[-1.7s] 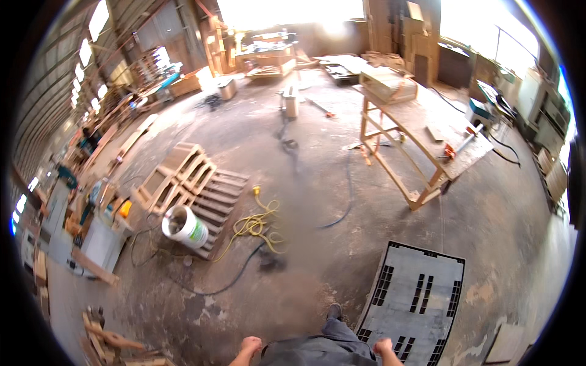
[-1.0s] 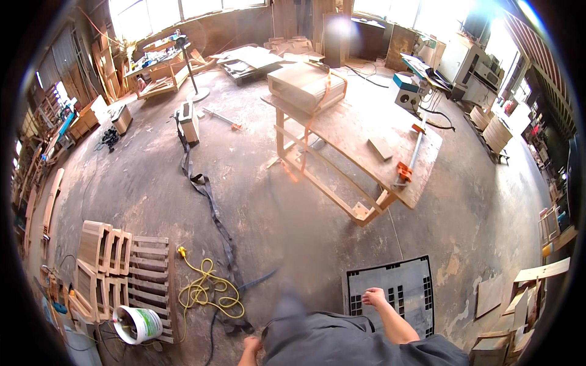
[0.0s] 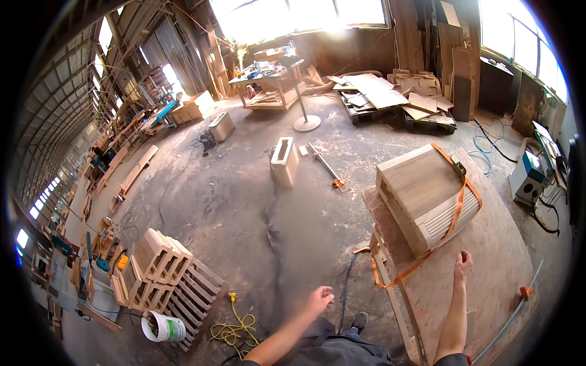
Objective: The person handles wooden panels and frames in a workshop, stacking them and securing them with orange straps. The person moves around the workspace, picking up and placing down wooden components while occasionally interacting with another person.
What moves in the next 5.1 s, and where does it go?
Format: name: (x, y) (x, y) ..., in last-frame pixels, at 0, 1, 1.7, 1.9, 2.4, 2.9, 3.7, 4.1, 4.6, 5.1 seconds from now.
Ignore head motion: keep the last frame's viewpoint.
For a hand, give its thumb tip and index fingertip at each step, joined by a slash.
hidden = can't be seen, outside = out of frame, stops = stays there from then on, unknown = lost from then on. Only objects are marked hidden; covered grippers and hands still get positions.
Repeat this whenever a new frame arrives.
wooden box frame with ribbed edge: (425, 197) (427, 205) (425, 212) (430, 207) stops
orange ratchet strap: (462, 188) (467, 198) (456, 246) (460, 242) stops
left hand: (333, 297)/(331, 290) (414, 236)/(407, 239) (394, 189)/(391, 180) (422, 236)/(424, 230) (441, 270)/(448, 252) (442, 256)/(445, 252) (446, 257)/(448, 250) (447, 257)/(448, 251) (447, 260)/(450, 248) (449, 255)/(450, 248)
right hand: (459, 255)/(461, 251) (476, 210)/(474, 217) (455, 258)/(458, 263) (473, 230)/(480, 230) (472, 232)/(472, 225) (468, 229)/(467, 225) (471, 231)/(468, 223) (462, 220)/(468, 224) (469, 222)/(471, 222) (471, 234)/(473, 226)

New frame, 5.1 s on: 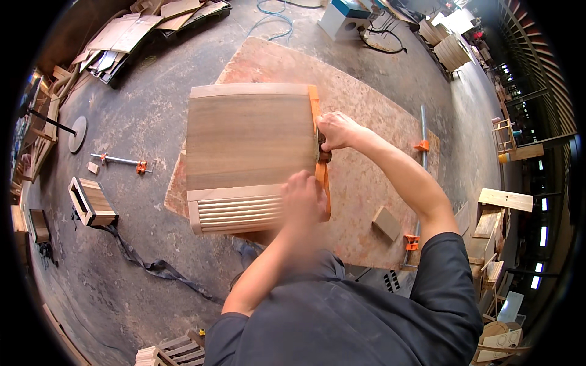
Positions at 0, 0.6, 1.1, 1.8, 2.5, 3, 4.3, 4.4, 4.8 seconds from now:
orange ratchet strap: (323, 154) (322, 154) (322, 156) (326, 154) (330, 151) (328, 157) (319, 174) (321, 177) (331, 184)
left hand: (319, 189)/(315, 183) (320, 204)/(313, 192) (294, 192)/(286, 176) (298, 189)/(291, 174) (299, 192)/(291, 176) (298, 202)/(291, 182) (291, 190)/(285, 173) (290, 189)/(284, 172) (295, 195)/(283, 168)
right hand: (327, 143)/(324, 130) (323, 169)/(333, 166) (315, 142)/(342, 128) (319, 163)/(334, 154) (322, 170)/(331, 161) (329, 172)/(353, 154) (333, 222)/(328, 212) (338, 193)/(337, 194) (340, 275)/(344, 279)

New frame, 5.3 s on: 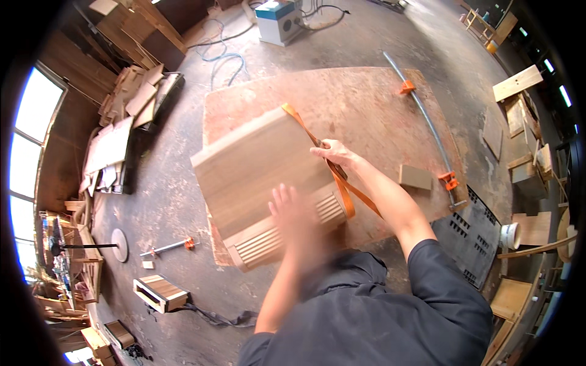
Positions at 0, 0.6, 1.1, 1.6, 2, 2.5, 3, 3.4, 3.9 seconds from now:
wooden box frame with ribbed edge: (270, 186) (279, 173) (278, 183) (278, 200) stops
orange ratchet strap: (334, 167) (371, 173) (422, 181) (530, 219) (445, 290) (481, 262) (500, 287) (517, 272) (522, 260)
left hand: (309, 206)/(291, 189) (312, 217)/(297, 198) (328, 233)/(324, 230) (373, 226)/(382, 212) (445, 293)/(456, 264) (465, 252)/(469, 244) (511, 275)/(513, 266) (517, 273)/(521, 262) (524, 268)/(533, 246)
right hand: (313, 152)/(317, 149) (374, 159)/(373, 164) (454, 147)/(450, 149) (512, 230)/(515, 215) (453, 280)/(461, 258) (482, 274)/(496, 252) (520, 253)/(521, 249) (535, 259)/(536, 250) (515, 263)/(525, 253)

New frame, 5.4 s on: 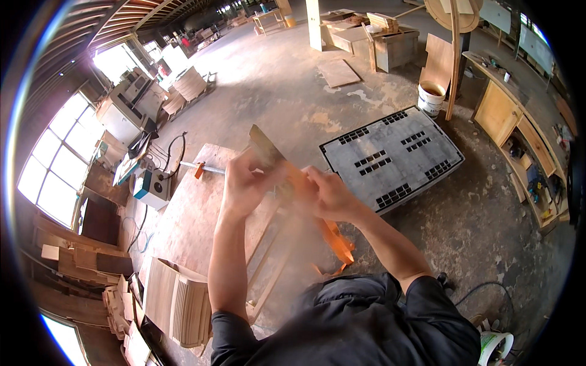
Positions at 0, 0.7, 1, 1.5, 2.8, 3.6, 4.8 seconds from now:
orange ratchet strap: (295, 183) (276, 168) (303, 190) (306, 212) (252, 207) (277, 239) (285, 233)
left hand: (283, 170)/(278, 162) (273, 171)/(264, 158) (272, 189)/(254, 160) (279, 223)/(290, 215) (217, 194)/(231, 182) (214, 199)/(226, 187) (266, 245)/(265, 227)
right hand: (303, 200)/(306, 182) (279, 196)/(284, 180) (300, 193)/(302, 184) (320, 219)/(315, 206) (275, 229)/(276, 222) (288, 229)/(283, 221) (283, 240)/(292, 229)

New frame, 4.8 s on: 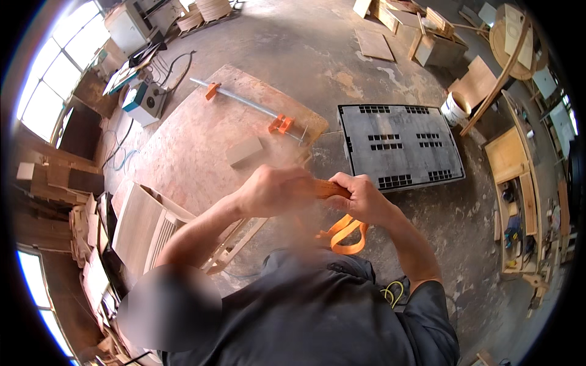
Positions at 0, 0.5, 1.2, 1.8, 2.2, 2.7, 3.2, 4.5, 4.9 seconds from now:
orange ratchet strap: (330, 192) (298, 169) (270, 131) (227, 126) (231, 137) (268, 144) (303, 162) (384, 173) (473, 186)
left hand: (305, 201)/(308, 180) (269, 155)/(275, 143) (231, 99)/(246, 85) (124, 66)/(155, 54) (141, 84)/(159, 69) (191, 75)/(213, 60) (291, 165)/(323, 145) (398, 162)/(388, 166) (488, 150)/(494, 155)
right hand: (329, 201)/(332, 189) (318, 191)/(320, 180) (291, 184)/(294, 159) (324, 180)/(317, 195) (324, 187)/(319, 205) (303, 175)/(300, 132) (296, 174)/(307, 156) (377, 187)/(369, 179) (463, 202)/(447, 202)

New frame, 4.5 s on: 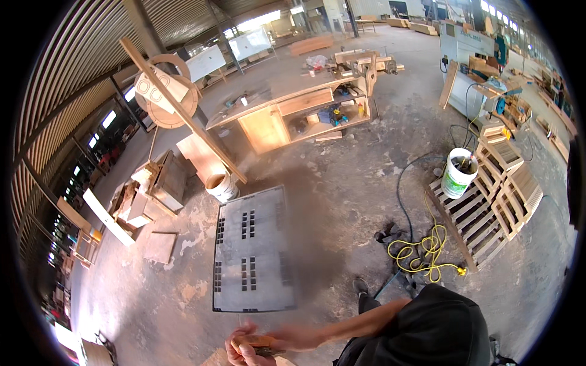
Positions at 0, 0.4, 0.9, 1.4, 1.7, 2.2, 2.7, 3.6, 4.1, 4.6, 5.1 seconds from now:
orange ratchet strap: (256, 342) (265, 250) (281, 201) (274, 174) (267, 157) (299, 140) (297, 106) (302, 117) (294, 118) (294, 108) (281, 110)
left hand: (241, 343)/(247, 344) (220, 247)/(228, 230) (324, 208)/(325, 197) (312, 170)/(311, 168) (297, 149)/(296, 147) (304, 144)/(302, 136) (291, 88)/(290, 93) (303, 111)/(299, 109) (303, 113)/(301, 110) (291, 100)/(293, 102) (262, 103)/(266, 101)
right hand: (270, 346)/(266, 345) (284, 254)/(286, 271) (317, 206)/(318, 214) (318, 171)/(318, 175) (303, 152)/(304, 157) (303, 134)/(304, 140) (305, 116)/(302, 123) (301, 116)/(300, 121) (304, 115)/(309, 118) (300, 111)/(297, 118) (297, 116)/(299, 123)

